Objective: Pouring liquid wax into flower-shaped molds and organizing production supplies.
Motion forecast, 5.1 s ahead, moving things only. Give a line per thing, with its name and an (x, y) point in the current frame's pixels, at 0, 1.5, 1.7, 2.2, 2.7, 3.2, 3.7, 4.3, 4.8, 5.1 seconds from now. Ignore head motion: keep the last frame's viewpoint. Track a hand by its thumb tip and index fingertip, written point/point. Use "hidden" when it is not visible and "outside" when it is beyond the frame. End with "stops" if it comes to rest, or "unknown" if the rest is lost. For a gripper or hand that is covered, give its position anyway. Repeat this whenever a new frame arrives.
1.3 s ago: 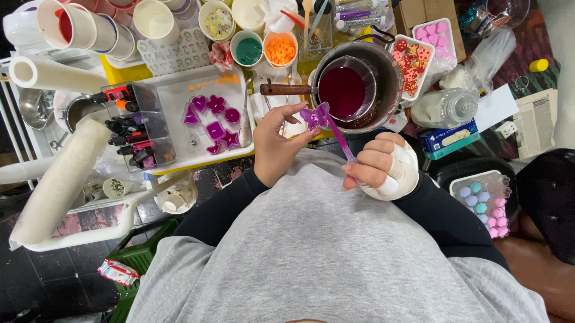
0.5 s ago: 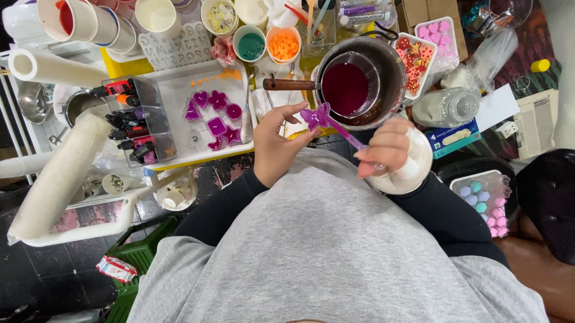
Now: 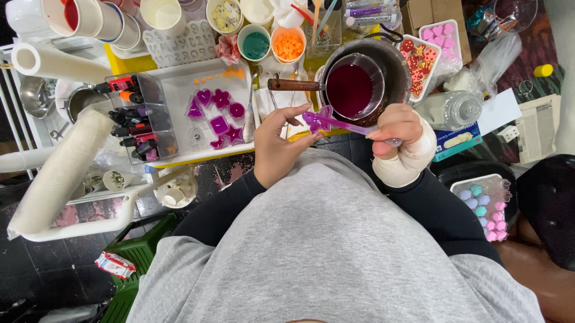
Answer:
butterfly-shaped mold: (317, 120) (316, 122) (315, 122) (315, 122) (315, 123) (315, 123) (315, 124) (309, 121) (297, 120) (270, 112)
plastic pipette: (358, 129) (366, 118) (366, 120) (368, 127) (370, 127) (354, 141) (355, 143) (364, 137) (361, 129) (370, 116)
left hand: (320, 137)/(307, 105) (318, 138)/(305, 107) (318, 139)/(305, 107) (318, 139)/(305, 108) (317, 139)/(305, 108) (319, 141)/(306, 108) (319, 141)/(305, 108) (312, 135)/(298, 106) (297, 132)/(285, 106) (273, 123)/(257, 100)
right hand: (369, 150)/(379, 136) (395, 118)/(396, 107) (393, 121)/(394, 110) (388, 137)/(396, 125) (388, 140)/(398, 128) (356, 177)/(372, 152) (356, 179)/(374, 155) (373, 165)/(387, 143) (385, 149)/(392, 131) (414, 134)/(416, 114)

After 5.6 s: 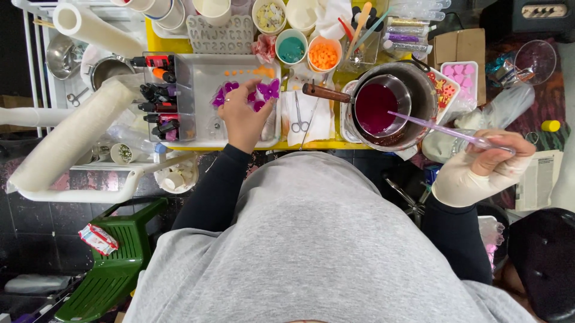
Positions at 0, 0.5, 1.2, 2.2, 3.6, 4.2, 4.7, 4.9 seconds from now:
plastic pipette: (447, 131) (444, 134) (442, 131) (436, 123) (432, 132) (431, 123) (443, 130) (437, 127)
left hand: (274, 102)/(260, 83) (270, 100)/(261, 78) (266, 102)/(258, 82) (261, 92)/(249, 75) (310, 136)/(302, 133) (290, 139)/(286, 143) (285, 139)/(278, 145) (284, 137)/(279, 143)
right hand: (499, 150)/(496, 142) (495, 152)/(490, 144) (491, 152)/(482, 144) (473, 136)/(473, 131) (461, 146)/(465, 139) (487, 125)/(476, 124) (500, 134)/(497, 135) (482, 123)/(479, 125)

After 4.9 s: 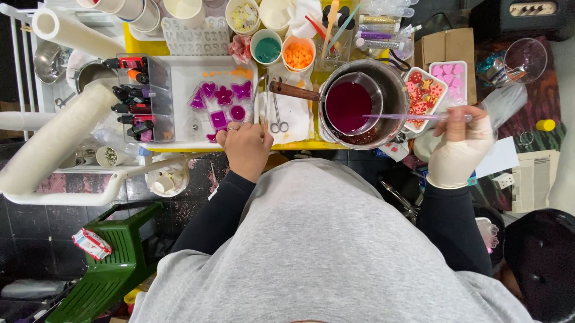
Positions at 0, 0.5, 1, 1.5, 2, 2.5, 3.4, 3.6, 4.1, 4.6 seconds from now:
plastic pipette: (413, 117) (420, 116) (422, 119) (423, 123) (426, 125) (434, 127) (430, 124) (429, 123) stops
small metal scissors: (278, 117) (278, 117) (278, 117) (288, 100) (273, 64) (352, 12) (366, 1) hidden hidden hidden
left hand: (266, 132)/(260, 138) (268, 122)/(261, 128) (288, 117)/(276, 119) (287, 113)/(281, 118) (270, 71)/(269, 64) (332, 13)/outside outside (345, 5)/(347, 3) (338, 16)/(340, 14) (335, 51)/(341, 23)
right hand: (456, 110)/(454, 112) (471, 112)/(462, 116) (472, 116)/(466, 118) (471, 121)/(468, 122) (475, 125)/(471, 126) (481, 129)/(478, 127) (477, 124)/(471, 124) (474, 123)/(468, 123) (466, 120)/(462, 119) (470, 123)/(464, 121)

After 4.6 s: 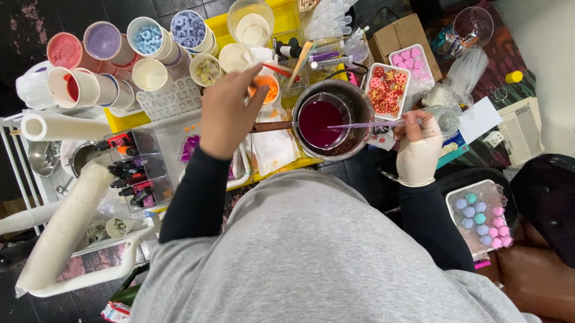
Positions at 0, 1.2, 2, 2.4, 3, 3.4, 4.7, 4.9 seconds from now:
plastic pipette: (373, 124) (367, 141) (382, 141) (374, 128) (378, 144) (351, 132) (271, 79) (273, 73)
left hand: (265, 90)/(262, 65) (263, 139)/(263, 124) (263, 139)/(263, 125) (264, 141)/(262, 125) (262, 139)/(261, 125) (266, 138)/(261, 130) (268, 78)/(265, 73) (273, 80)/(268, 78)
right hand: (411, 117)/(407, 115) (393, 139)/(400, 140) (412, 137)/(416, 136) (407, 136)/(412, 136) (406, 148)/(404, 147) (385, 143)/(393, 143) (374, 157)/(376, 148) (374, 158)/(375, 148)

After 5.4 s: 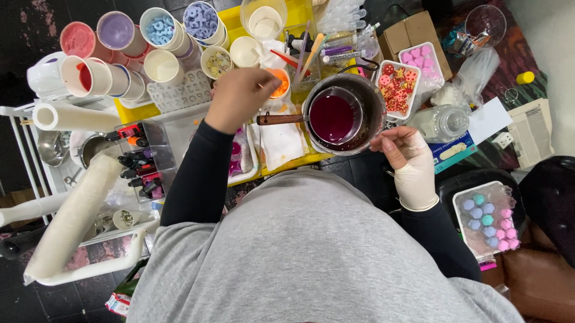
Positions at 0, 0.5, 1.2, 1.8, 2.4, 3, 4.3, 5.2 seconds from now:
small saucepan with wooden handle: (334, 116) (328, 117) (332, 110) (329, 114) (288, 113) (263, 131) (272, 132) (272, 132)
white paper cup: (244, 52) (244, 52) (244, 52) (244, 52) (244, 52) (244, 52) (244, 52) (232, 45)
left hand: (276, 81)/(272, 81) (298, 128)/(284, 122) (294, 130)/(280, 134) (288, 135)/(280, 142) (246, 155)/(241, 157) (241, 165)/(241, 165) (236, 162)/(229, 155) (211, 163)/(208, 154)
right hand: (385, 141)/(384, 133) (382, 140)/(381, 133) (405, 138)/(408, 132) (402, 138)/(404, 132) (391, 134)/(390, 135) (383, 127)/(382, 127) (241, 84)/(238, 80) (245, 55)/(247, 55)

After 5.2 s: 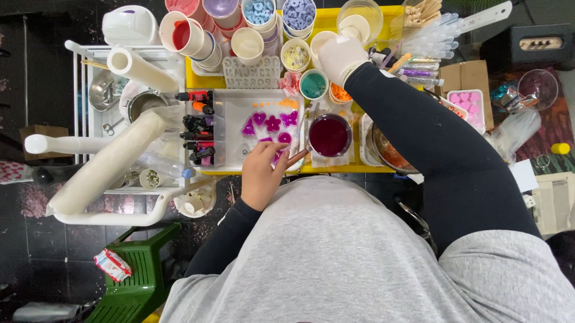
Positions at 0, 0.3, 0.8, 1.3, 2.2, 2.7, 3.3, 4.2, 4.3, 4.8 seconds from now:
small saucepan with wooden handle: (330, 135) (330, 135) (330, 135) (330, 135) (330, 135) (330, 135) (332, 136) (306, 123) (298, 122) (304, 134)
white paper cup: (323, 47) (330, 43) (323, 136) (392, 129) (409, 162) (413, 159) (415, 168) (349, 174) (341, 166) (333, 146)
white paper cup: hidden hidden (317, 157) (321, 131) (337, 56) (346, 57) stops
left hand: (286, 154)/(285, 145) (298, 146)/(297, 137) (330, 163)/(303, 109) (324, 150)/(315, 133) (330, 74)/(331, 75) (324, 112)/(317, 110) (317, 159)/(304, 161) (287, 159)/(282, 162) (280, 161)/(276, 164) (286, 170)/(283, 174)
right hand: (333, 60)/(334, 60) (342, 63)/(341, 61) (336, 157)/(342, 149) (389, 158)/(401, 150) (401, 189)/(413, 179) (402, 180)/(422, 170) (391, 184)/(439, 149) (342, 191)/(348, 150) (334, 181)/(342, 143) (330, 158)/(339, 128)

